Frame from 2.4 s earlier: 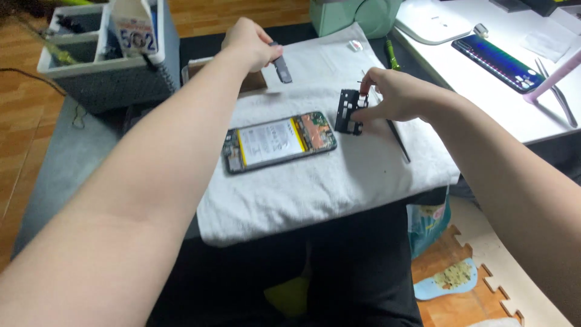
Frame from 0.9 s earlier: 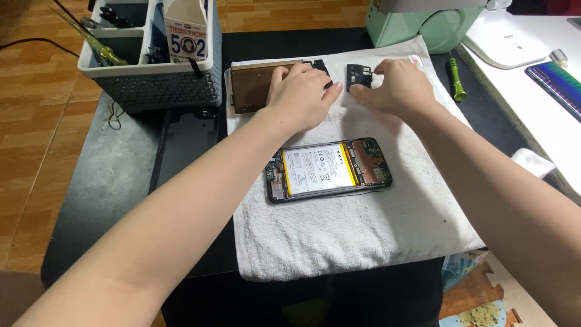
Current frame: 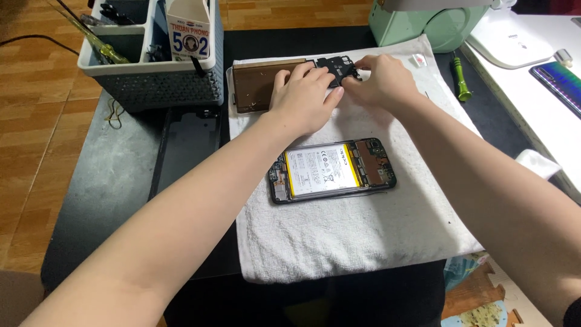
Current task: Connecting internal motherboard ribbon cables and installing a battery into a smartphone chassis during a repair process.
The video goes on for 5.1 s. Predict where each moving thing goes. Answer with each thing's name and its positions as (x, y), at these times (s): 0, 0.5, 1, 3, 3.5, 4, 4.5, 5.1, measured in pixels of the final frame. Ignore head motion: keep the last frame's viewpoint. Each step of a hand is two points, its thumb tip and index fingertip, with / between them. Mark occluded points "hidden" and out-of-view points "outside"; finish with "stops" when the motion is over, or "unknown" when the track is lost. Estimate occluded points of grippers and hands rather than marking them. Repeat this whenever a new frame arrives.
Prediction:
narrow black speaker cover: (322, 66) (326, 67) (326, 67) (328, 106) stops
black motherboard cover plate: (342, 69) (347, 68) (346, 69) (349, 102) stops
small thin metal pry tool: hidden hidden hidden hidden hidden hidden (362, 122) (401, 118)
left hand: (341, 86)/(333, 79) (342, 86)/(334, 78) (342, 87)/(334, 77) (297, 148)/(289, 122) (295, 160)/(293, 138) (295, 163)/(289, 139) (284, 163)/(293, 151) (252, 153)/(279, 162)
right hand: (346, 79)/(357, 64) (346, 79)/(363, 75) (344, 78)/(362, 75) unknown

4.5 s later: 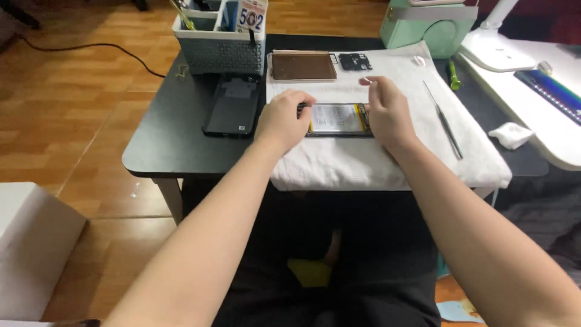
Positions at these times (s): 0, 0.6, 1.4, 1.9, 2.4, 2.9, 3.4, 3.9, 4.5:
small thin metal pry tool: (369, 81) (400, 84) (401, 92) (396, 94) (394, 97) stops
left hand: (306, 110)/(314, 104) (282, 102)/(302, 110) (289, 103)/(310, 109) (293, 104)/(308, 115) (294, 101)/(306, 114) stops
right hand: (376, 82)/(362, 78) (399, 89)/(401, 81) (426, 77)/(400, 87) (417, 75)/(394, 89) (410, 78)/(389, 92) (414, 76)/(391, 89) (412, 76)/(390, 89) stops

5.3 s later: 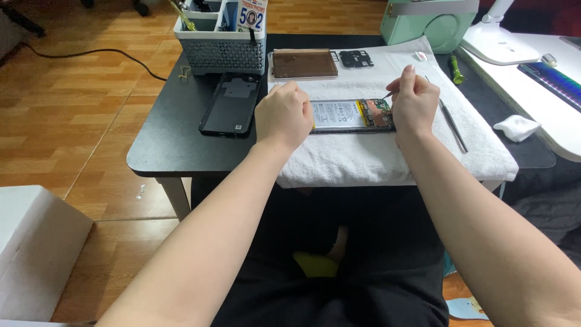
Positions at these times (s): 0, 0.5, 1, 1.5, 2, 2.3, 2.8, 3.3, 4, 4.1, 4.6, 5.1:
small thin metal pry tool: (390, 94) (387, 94) (414, 85) (416, 84) (409, 87) (406, 87) (407, 87) (404, 89) (398, 91) (397, 91) (370, 88) (320, 88)
left hand: (298, 101)/(306, 114) (299, 102)/(307, 113) (279, 68)/(299, 77) (278, 69)/(307, 91) (279, 69)/(304, 95) (285, 69)/(307, 94) (308, 79)/(312, 118) (349, 126)/(321, 106) (341, 133)/(318, 107) (341, 134)/(318, 108) (341, 132)/(315, 95) (340, 130)/(306, 101)
right hand: (410, 66)/(387, 87) (403, 66)/(382, 90) (445, 68)/(416, 81) (443, 68)/(415, 78) (436, 68)/(407, 84) (433, 67)/(404, 85) (434, 68)/(408, 83) (428, 70)/(403, 85) (420, 72)/(394, 85) (419, 72)/(392, 85) (371, 79)/(370, 84) (313, 80)/(317, 95)

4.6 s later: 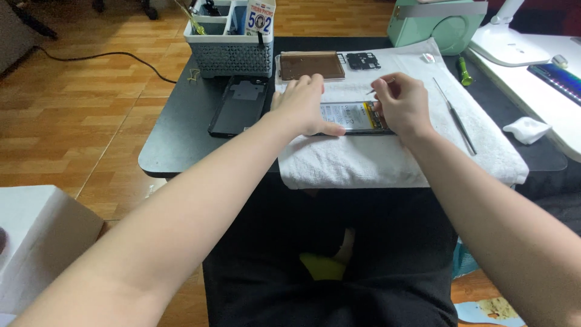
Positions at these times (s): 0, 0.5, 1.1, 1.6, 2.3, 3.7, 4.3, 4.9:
small thin metal pry tool: (376, 89) (327, 90) (388, 117) (387, 116) (416, 115) hidden hidden hidden
left hand: (346, 133)/(321, 96) (345, 131)/(312, 102) (345, 136)/(327, 108) (343, 133)/(328, 107) (366, 124)/(340, 109) (370, 126)/(372, 108) (370, 118)/(372, 112) (367, 109)/(373, 109)
right hand: (377, 81)/(376, 86) (319, 82)/(323, 97) (380, 109)/(387, 114) (379, 111)/(386, 119) (414, 103)/(421, 103) (389, 120)/(373, 116) (388, 122)/(379, 117) (389, 122)/(378, 117)

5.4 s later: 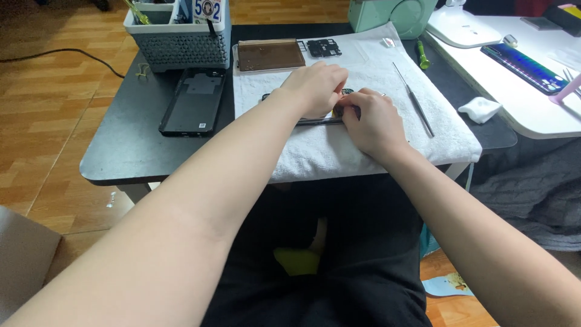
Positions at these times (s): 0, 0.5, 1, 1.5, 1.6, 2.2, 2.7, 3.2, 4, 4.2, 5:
left hand: (337, 94)/(335, 93) (308, 103)/(302, 99) (306, 99)/(300, 94) (301, 97)/(300, 93) (301, 95)/(300, 92) (305, 92)/(299, 92) (301, 93)/(295, 90) (302, 92)/(291, 91) (285, 92)/(281, 82) (264, 91)/(272, 97) (261, 96)/(266, 89)
right hand: (349, 109)/(340, 106) (326, 94)/(327, 91) (325, 88)/(327, 96) (314, 88)/(324, 94) (319, 88)/(325, 94) (326, 90)/(331, 96) (320, 85)/(331, 90) (315, 83)/(318, 95) (306, 75)/(314, 96) (319, 68)/(320, 93) (270, 97)/(286, 90)

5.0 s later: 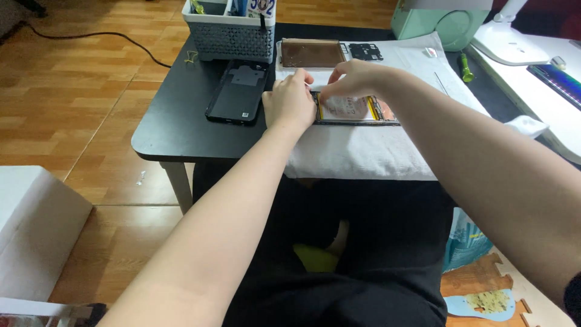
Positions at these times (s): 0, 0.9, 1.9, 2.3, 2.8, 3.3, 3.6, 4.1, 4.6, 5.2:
small thin metal pry tool: (416, 108) (416, 108) (416, 108) (416, 108) (416, 108) (416, 108) (416, 108) (377, 102) (330, 95) (328, 95)
left hand: (305, 92)/(311, 85) (311, 95)/(316, 96) (307, 95)/(317, 91) stops
right hand: (315, 93)/(330, 88) (318, 99)/(330, 88) (319, 103)/(323, 95) (322, 119)/(316, 91) (322, 124)/(323, 95) (324, 105)/(323, 90) (435, 107)/(460, 112) (419, 91)/(418, 90) (320, 98)/(324, 107) (317, 99)/(321, 109)

